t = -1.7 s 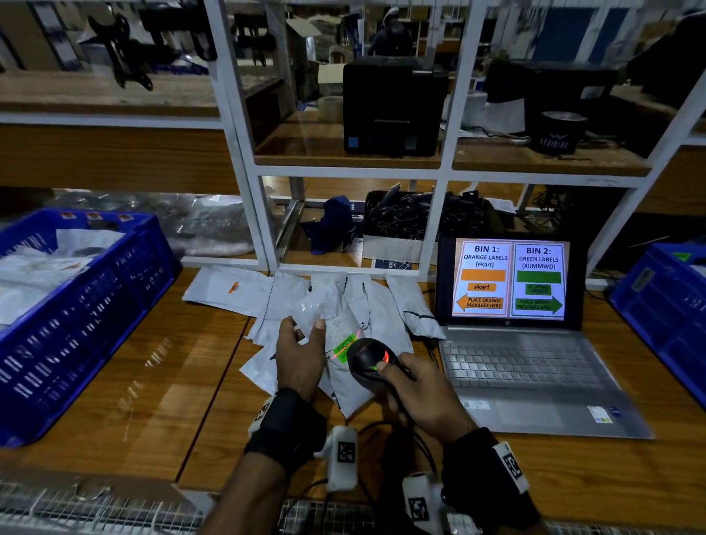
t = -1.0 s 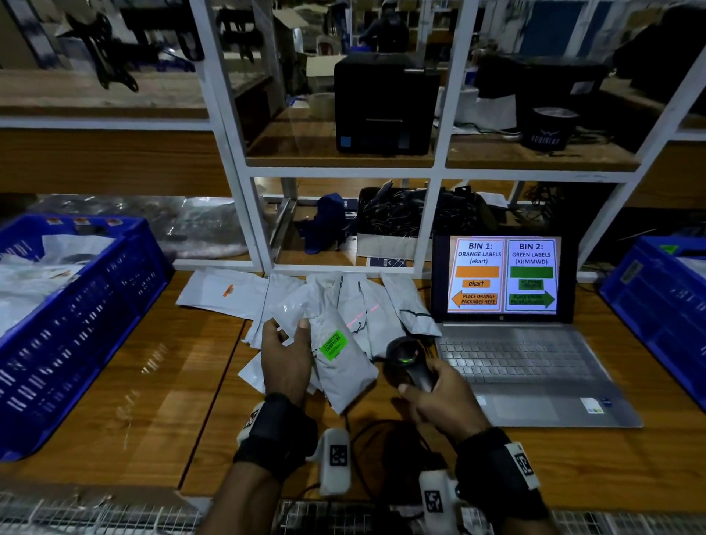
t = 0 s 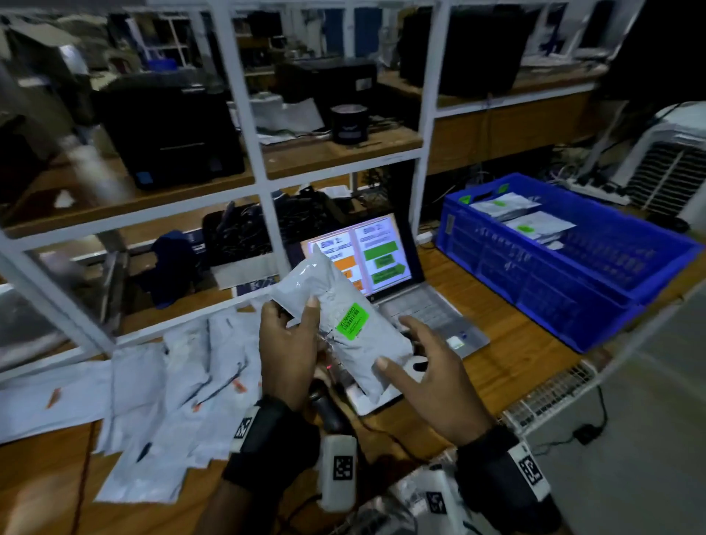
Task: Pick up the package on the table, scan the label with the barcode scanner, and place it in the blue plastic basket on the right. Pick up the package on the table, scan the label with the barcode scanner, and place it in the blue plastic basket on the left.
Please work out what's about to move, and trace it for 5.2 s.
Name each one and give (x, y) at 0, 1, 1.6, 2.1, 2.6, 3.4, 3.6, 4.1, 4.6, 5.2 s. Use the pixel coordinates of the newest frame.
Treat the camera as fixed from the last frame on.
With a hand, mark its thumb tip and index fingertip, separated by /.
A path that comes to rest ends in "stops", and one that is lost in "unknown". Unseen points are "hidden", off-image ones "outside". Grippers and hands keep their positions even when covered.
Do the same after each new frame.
white package with green label: (344, 322) (574, 206) (516, 224) (515, 223) (518, 221) (516, 217) (516, 217) (516, 217) (516, 217) hidden
left hand: (318, 298)/(309, 292) (567, 211)/(529, 206) (514, 229)/(501, 214) (513, 230)/(502, 215) (512, 228)/(502, 210) (522, 225)/(501, 210) (545, 237)/(517, 219) (480, 379)/(449, 358) (219, 468)/(190, 456) (167, 442)/(162, 426)
right hand: (386, 362)/(404, 315) (620, 218)/(611, 183) (548, 224)/(535, 201) (546, 225)/(536, 198) (547, 215)/(537, 200) (596, 184)/(580, 168) (623, 200)/(605, 179) (607, 344)/(572, 310) (324, 426)/(321, 394) (228, 424)/(266, 406)

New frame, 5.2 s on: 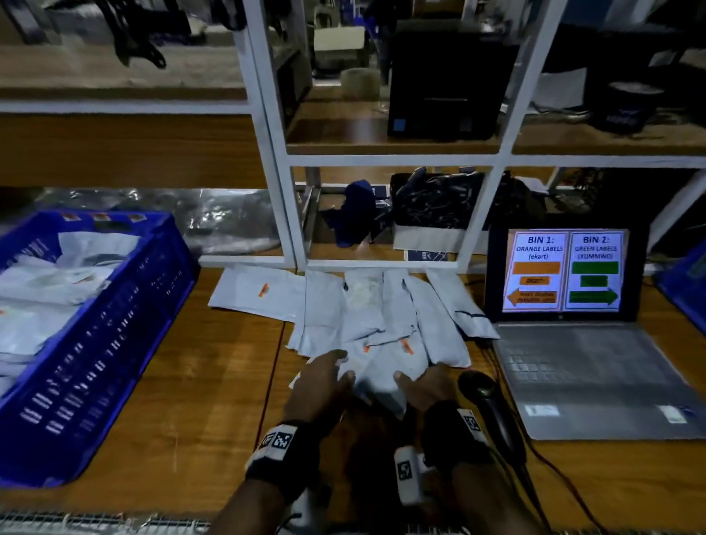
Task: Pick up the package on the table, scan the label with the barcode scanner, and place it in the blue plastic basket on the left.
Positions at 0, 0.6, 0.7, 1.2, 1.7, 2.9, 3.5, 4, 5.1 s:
black barcode scanner: (491, 408) (491, 408) (491, 408) (469, 381) (482, 386) (386, 358) (428, 360) (455, 374) (424, 404)
white package with orange label: (388, 370) (389, 382) (389, 384) (375, 343) (371, 340) (340, 327) (338, 330) (329, 334) (80, 383)
left hand: (355, 370)/(348, 353) (372, 355)/(359, 358) (379, 360)/(363, 368) (372, 362)/(372, 346) (366, 359)/(364, 337) (364, 350)/(356, 330) (354, 353)/(345, 328) (341, 356)/(336, 333) (66, 419)/(55, 386)
right hand: (392, 378)/(421, 376) (391, 392)/(393, 385) (394, 396)/(392, 381) (456, 381)/(461, 381) (478, 402)/(487, 407) (395, 358)/(385, 379) (414, 375)/(422, 382) (453, 391)/(459, 382) (102, 420)/(115, 362)

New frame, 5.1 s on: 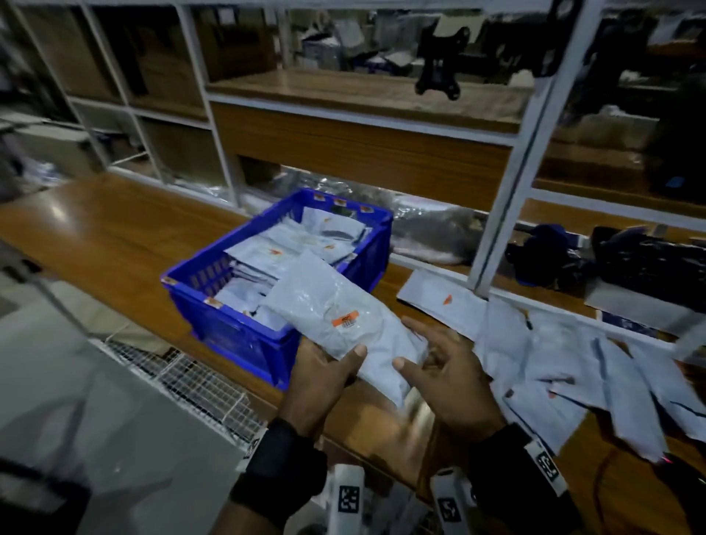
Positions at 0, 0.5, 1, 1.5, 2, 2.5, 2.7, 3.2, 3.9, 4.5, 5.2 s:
black barcode scanner: (684, 483) (684, 483) (684, 483) (684, 483) (684, 483) (684, 483) (684, 483) (684, 483) (684, 483) outside outside
white package with orange label: (344, 323) (270, 282) (262, 320) (266, 323) (240, 312) stops
flat white package with orange label: (442, 302) (442, 302) (442, 302) (442, 302) (442, 302) (437, 297) (438, 298) (406, 327) (440, 317) (568, 357) outside
left hand: (363, 346)/(349, 319) (217, 259)/(194, 236) (210, 269)/(212, 264) (224, 268)/(230, 264) (319, 276)/(322, 267) (352, 316)/(323, 279) (348, 317)/(324, 279) (348, 313)/(326, 275) (430, 312)/(432, 314) (560, 338)/(559, 333) outside/(700, 397)
right hand: (394, 359)/(404, 319) (285, 294)/(292, 265) (263, 314)/(274, 300) (265, 287)/(271, 281) (385, 294)/(386, 289) (444, 331)/(459, 301) (446, 328)/(460, 296) (422, 343)/(435, 323) (435, 345)/(462, 340) (699, 498)/outside outside

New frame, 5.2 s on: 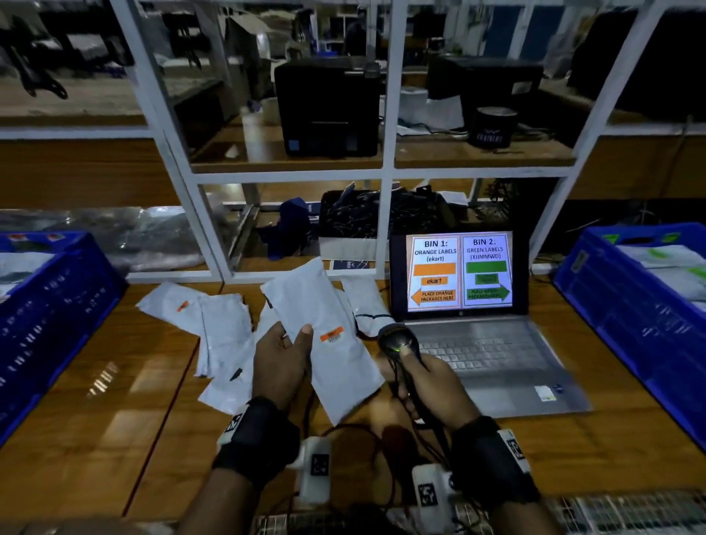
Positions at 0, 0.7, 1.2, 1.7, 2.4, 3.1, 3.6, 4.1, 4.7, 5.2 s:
black barcode scanner: (402, 349) (372, 359) (370, 354) (400, 376) (348, 371) hidden hidden hidden hidden hidden
flat white package with orange label: (323, 338) (325, 336) (325, 333) (320, 326) (251, 324) outside outside outside outside outside
small white package with orange label: (175, 306) (175, 306) (175, 306) (175, 306) (175, 306) (175, 306) (175, 306) (175, 306) (175, 306) (155, 325)
left hand: (308, 319)/(309, 312) (316, 324)/(316, 314) (313, 322)/(315, 313) (305, 313)/(306, 308) (217, 316)/(222, 309) outside outside outside outside outside
right hand: (399, 346)/(402, 377) (377, 356)/(378, 385) (376, 352)/(376, 382) (385, 405)/(391, 396) (335, 358)/(346, 345) outside outside outside (116, 345)/(132, 328) (142, 372)/(159, 337)

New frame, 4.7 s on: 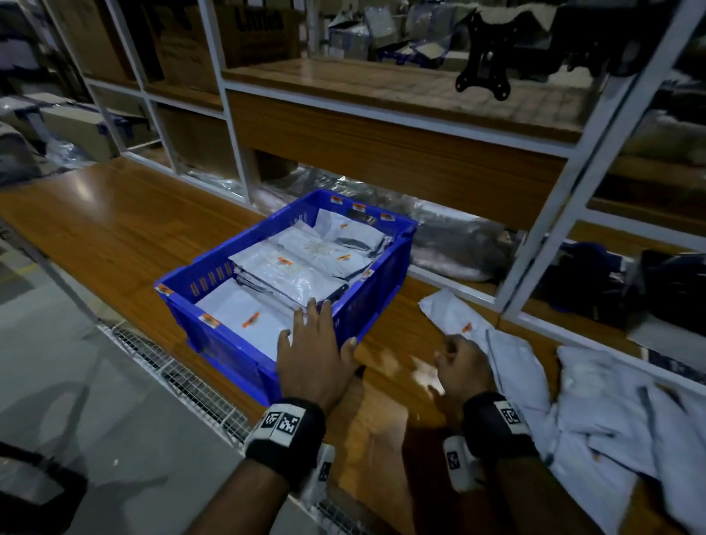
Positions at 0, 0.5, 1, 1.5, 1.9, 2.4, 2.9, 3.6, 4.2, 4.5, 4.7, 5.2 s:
small white package with orange label: (457, 321) (439, 335) (423, 361) (447, 374) (508, 409) (606, 446) (652, 463) (664, 476) (660, 481) (658, 481) (658, 476) (688, 483)
left hand: (349, 337)/(323, 300) (350, 355)/(326, 303) (349, 356)/(327, 304) (395, 356)/(363, 328) (491, 384)/(484, 382) (601, 423)/(590, 413) (655, 439)/(616, 445) (651, 451)/(644, 462) (648, 454)/(635, 460) (648, 453)/(630, 452) (646, 451)/(629, 449) (677, 448)/(642, 468)
right hand: (436, 356)/(447, 343) (433, 386)/(449, 355) (427, 396)/(435, 390) (468, 415)/(463, 397) (586, 455)/(586, 452) outside outside outside outside outside outside outside

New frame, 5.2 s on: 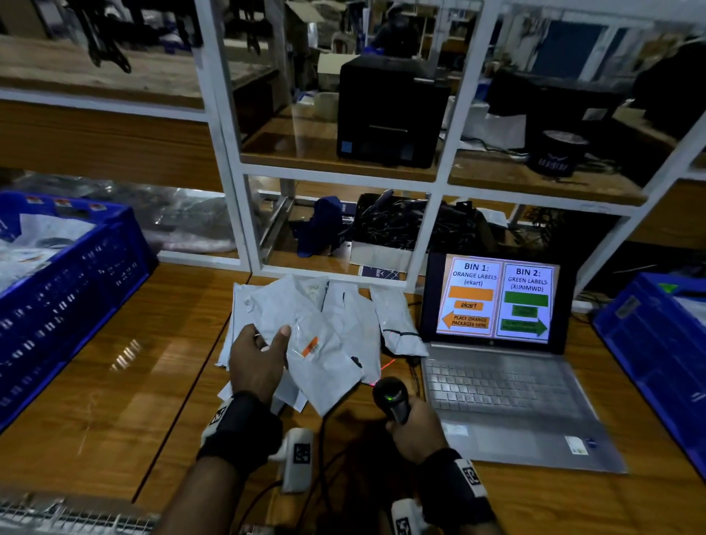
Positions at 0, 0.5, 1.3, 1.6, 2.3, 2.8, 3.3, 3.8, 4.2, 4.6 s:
small white package with orange label: (307, 344) (223, 338) outside outside stops
left hand: (288, 323)/(272, 347) (197, 322)/(194, 318) outside outside outside outside outside outside (149, 326)/(143, 314) (175, 317)/(171, 308)
right hand: (389, 428)/(391, 408) (303, 354)/(321, 330) outside outside outside outside outside (117, 315)/(114, 316) (219, 351)/(258, 332) (253, 330)/(258, 336)

